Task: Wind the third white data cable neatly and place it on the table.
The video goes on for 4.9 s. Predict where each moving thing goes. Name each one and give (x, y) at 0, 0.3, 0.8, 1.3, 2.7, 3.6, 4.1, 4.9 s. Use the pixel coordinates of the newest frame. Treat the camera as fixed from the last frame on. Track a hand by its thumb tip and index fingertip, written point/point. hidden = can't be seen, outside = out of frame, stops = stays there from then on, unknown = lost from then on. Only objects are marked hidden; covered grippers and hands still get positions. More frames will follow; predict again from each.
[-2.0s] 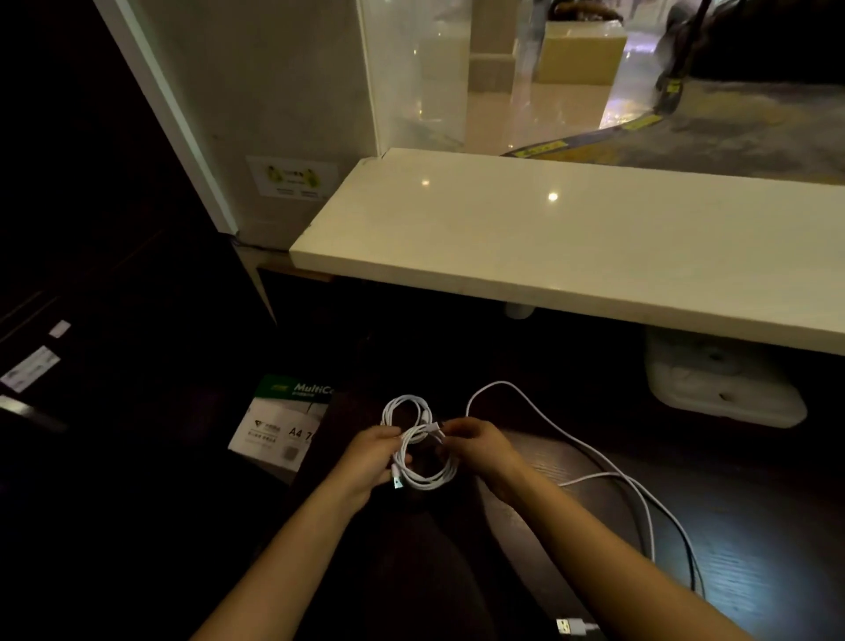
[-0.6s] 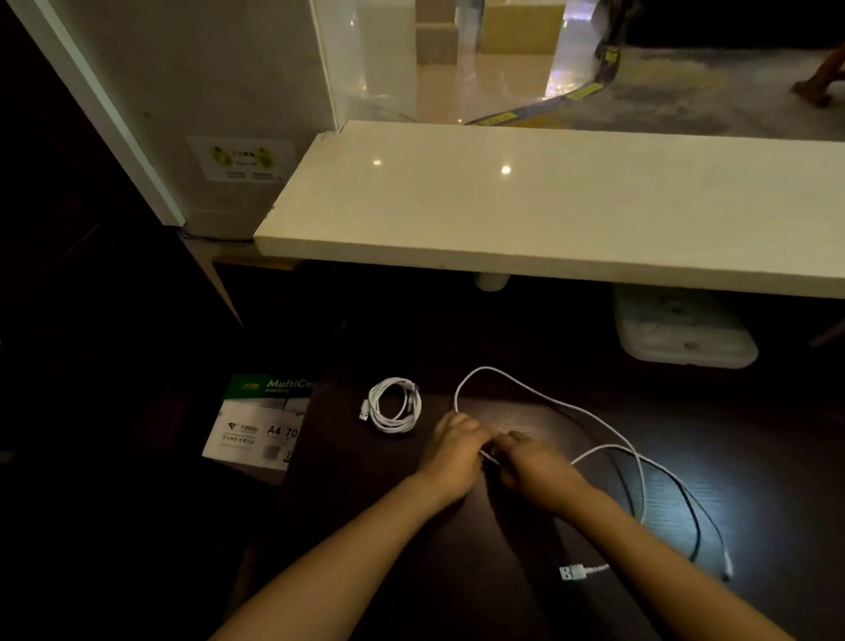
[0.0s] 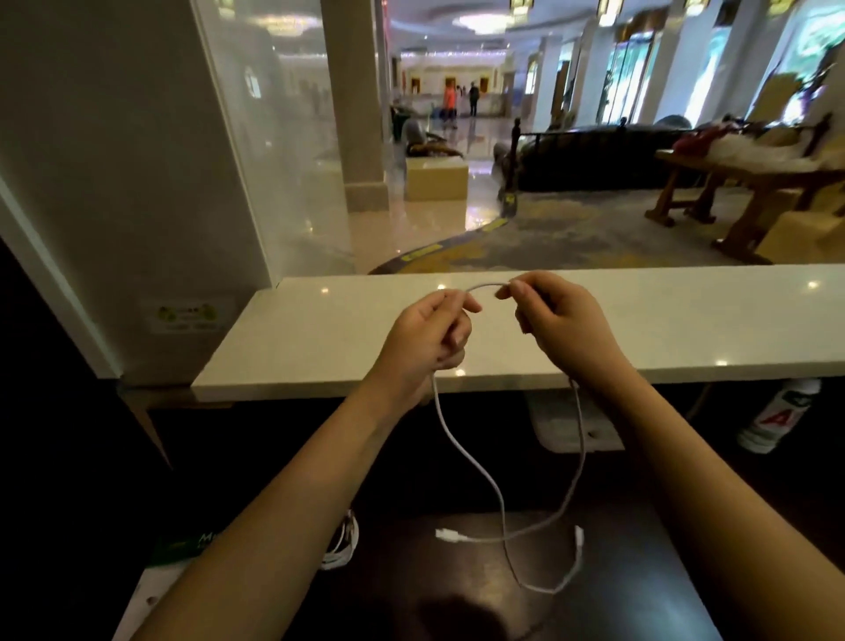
white USB data cable: (486, 286) (489, 259) (489, 288) (485, 343) (393, 396) (318, 459) (335, 428) (310, 402)
left hand: (459, 291)/(479, 311) (420, 246)/(441, 264) (512, 351)/(481, 301) (513, 346)/(537, 375) (378, 338)/(386, 369) (285, 394)/(284, 358) (326, 419)/(371, 425) (340, 394)/(330, 348)
right hand: (515, 281)/(498, 294) (552, 328)/(532, 342) (546, 247)/(526, 246) (509, 240)/(491, 250) (379, 365)/(388, 361) (336, 518)/(345, 506) (346, 379)/(351, 383) (354, 504)/(351, 485)

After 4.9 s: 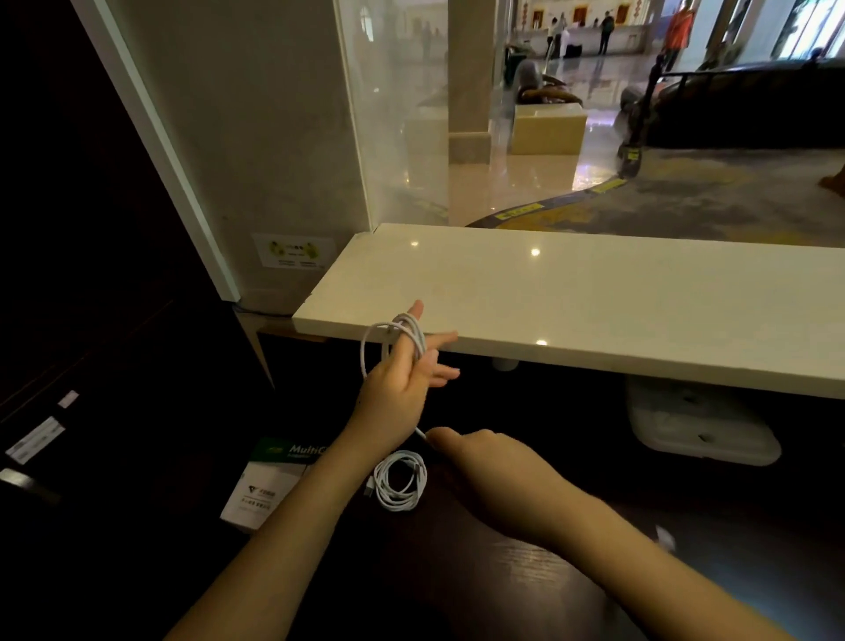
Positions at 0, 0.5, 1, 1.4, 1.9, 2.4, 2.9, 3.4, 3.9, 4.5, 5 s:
white USB data cable: (400, 350) (423, 409) (393, 370) (381, 369) (410, 380) (428, 391) (431, 392) (445, 404) (440, 410) (405, 415) (437, 427)
left hand: (430, 348)/(424, 298) (409, 360)/(455, 378) (388, 334)/(407, 311) (397, 349)/(414, 325) (396, 344)/(406, 363) (408, 367)/(424, 385) (372, 345)/(419, 377) (415, 386)/(422, 392) (414, 387)/(431, 396) (401, 411)/(424, 425) (433, 382)/(442, 409)
right hand: (431, 459)/(430, 440) (459, 360)/(454, 382) (416, 463)/(416, 456) (429, 438)/(433, 440) (442, 400)/(410, 417) (459, 404)/(458, 415) (454, 388)/(451, 393) (459, 384)/(453, 377) (467, 380)/(453, 399) (548, 356)/(532, 376) (472, 391)/(468, 414)

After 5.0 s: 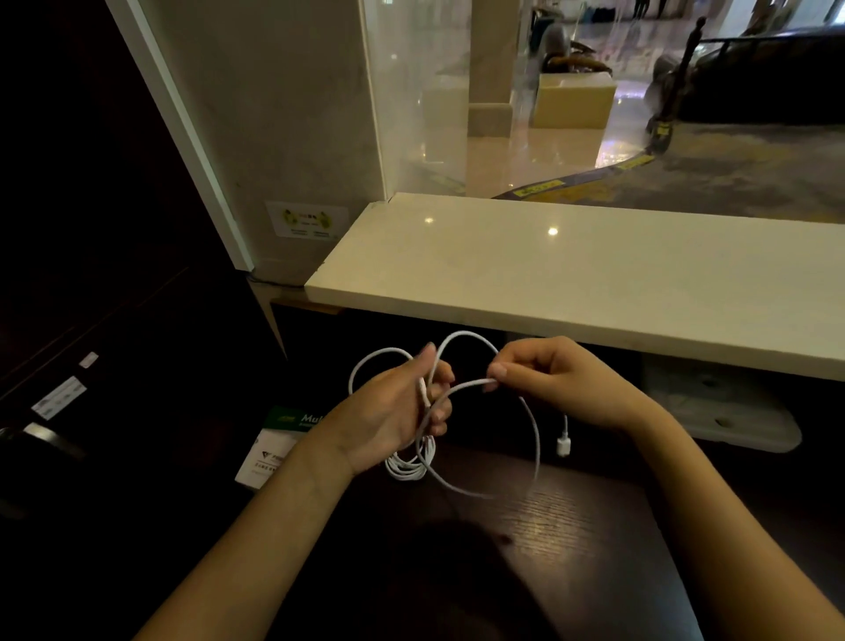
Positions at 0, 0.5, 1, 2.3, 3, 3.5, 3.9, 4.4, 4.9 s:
white USB data cable: (449, 397) (470, 402) (458, 367) (454, 354) (464, 347) (430, 330) (464, 346) (454, 313) (461, 341)
left hand: (446, 351)/(454, 379) (448, 337)/(463, 362) (455, 381)/(495, 386) (462, 367)/(484, 393) (439, 313)/(460, 320) (423, 287)/(448, 291) (464, 326)/(485, 351) (441, 267)/(490, 248) (466, 328)/(495, 338)
right hand: (486, 362)/(481, 385) (507, 347)/(497, 302) (490, 317)/(477, 331) (480, 291)/(469, 296) (486, 303)/(470, 326) (432, 405)/(441, 402) (472, 334)/(489, 323) (473, 346)/(460, 392) (475, 327)/(490, 317)

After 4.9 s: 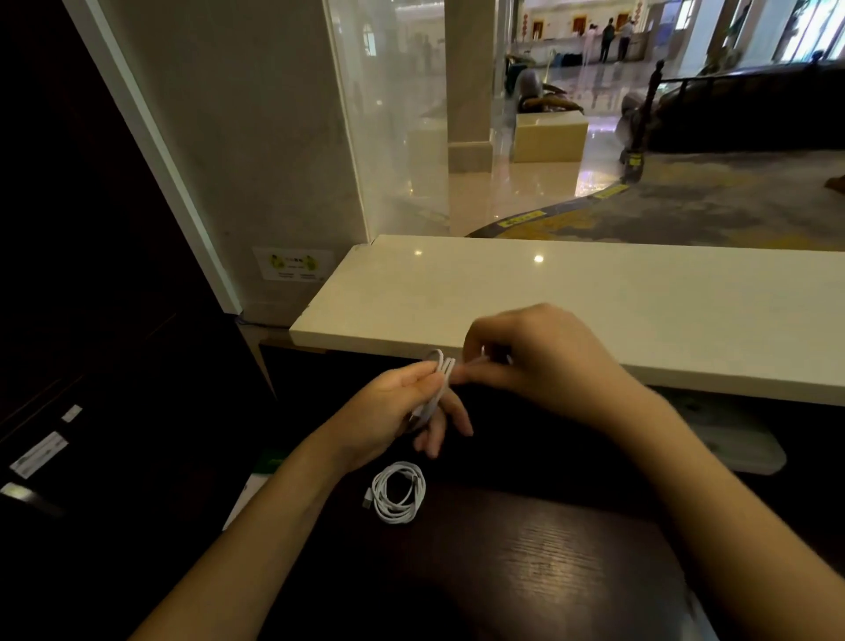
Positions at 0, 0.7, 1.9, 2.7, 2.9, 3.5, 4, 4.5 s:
white USB data cable: (437, 383) (410, 362) (445, 387) (449, 380) (454, 380) (461, 373) stops
left hand: (442, 369)/(470, 378) (398, 322)/(431, 305) (417, 354)/(435, 373) (436, 347)/(455, 374) (442, 339)/(458, 373) (437, 320)/(446, 365) (441, 326)/(448, 371) (443, 331)/(453, 359)
right hand: (448, 370)/(462, 360) (412, 434)/(418, 429) (460, 380)/(459, 385) (470, 352)/(444, 303) (468, 352)/(439, 333) (466, 348)/(447, 339) (461, 358)/(448, 355) (462, 355)/(459, 355)

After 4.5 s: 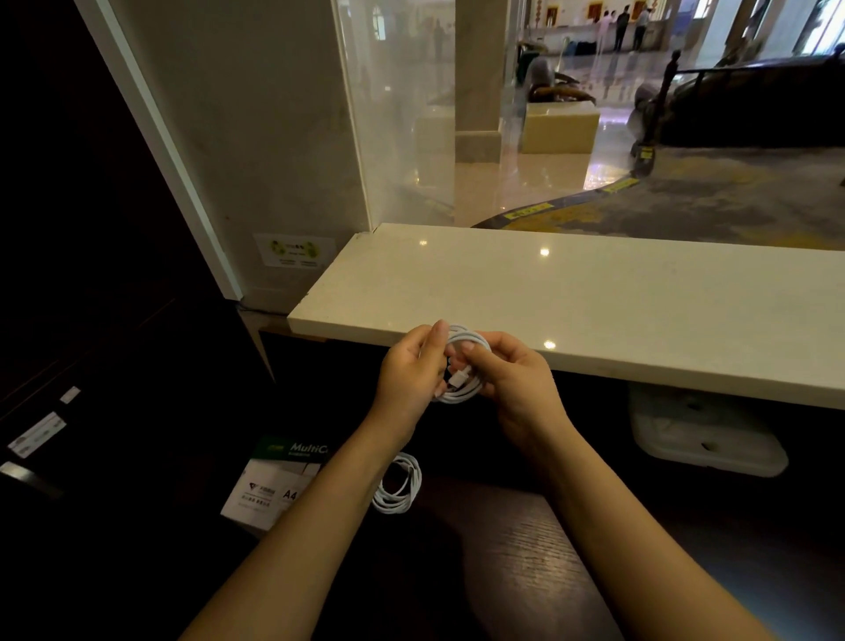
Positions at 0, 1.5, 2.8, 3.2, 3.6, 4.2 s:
left hand: (442, 322)/(452, 351) (462, 316)/(451, 342) (441, 320)/(453, 347) (440, 341)/(449, 362) (442, 352)/(444, 377) (431, 339)/(428, 359)
right hand: (460, 347)/(458, 348) (490, 364)/(492, 365) (472, 364)/(461, 376) (478, 361)/(463, 365) (480, 364)/(463, 365) (472, 362)/(454, 363)

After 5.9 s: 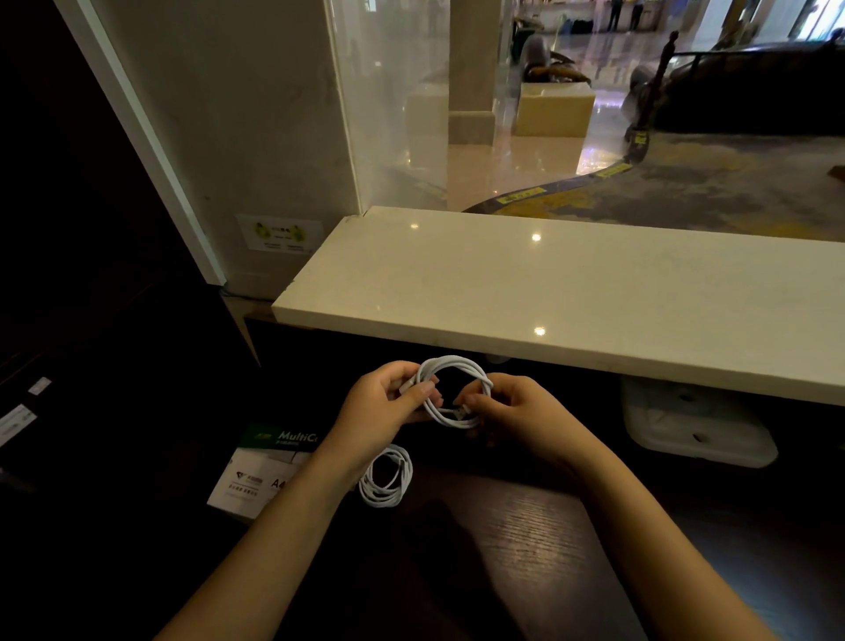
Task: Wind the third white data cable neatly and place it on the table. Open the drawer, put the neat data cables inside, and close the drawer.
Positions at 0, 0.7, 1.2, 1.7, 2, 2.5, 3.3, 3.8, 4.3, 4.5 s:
coiled white data cable: (385, 477) (385, 477) (385, 477) (385, 477) (385, 477) (385, 477) (377, 479) (371, 488) (427, 552) (483, 633)
white USB data cable: (453, 391) (440, 375) (436, 380) (438, 402) (414, 440) (386, 459) (390, 471) (393, 478) (457, 522) (505, 576)
left hand: (430, 381)/(440, 378) (413, 362)/(424, 360) (406, 370)/(417, 368) (416, 393)/(425, 395) (390, 429)/(400, 432) (371, 459)/(370, 453) (372, 474)/(366, 465) (389, 493)/(396, 468) (447, 499)/(471, 508) (492, 539)/(513, 562)
right hand: (465, 396)/(457, 404) (458, 403)/(444, 388) (461, 401)/(451, 396) (458, 394)/(450, 402) (429, 443)/(425, 431) (399, 457)/(404, 447) (397, 475)/(406, 459) (397, 483)/(395, 465) (469, 527)/(469, 499) (518, 581)/(515, 552)

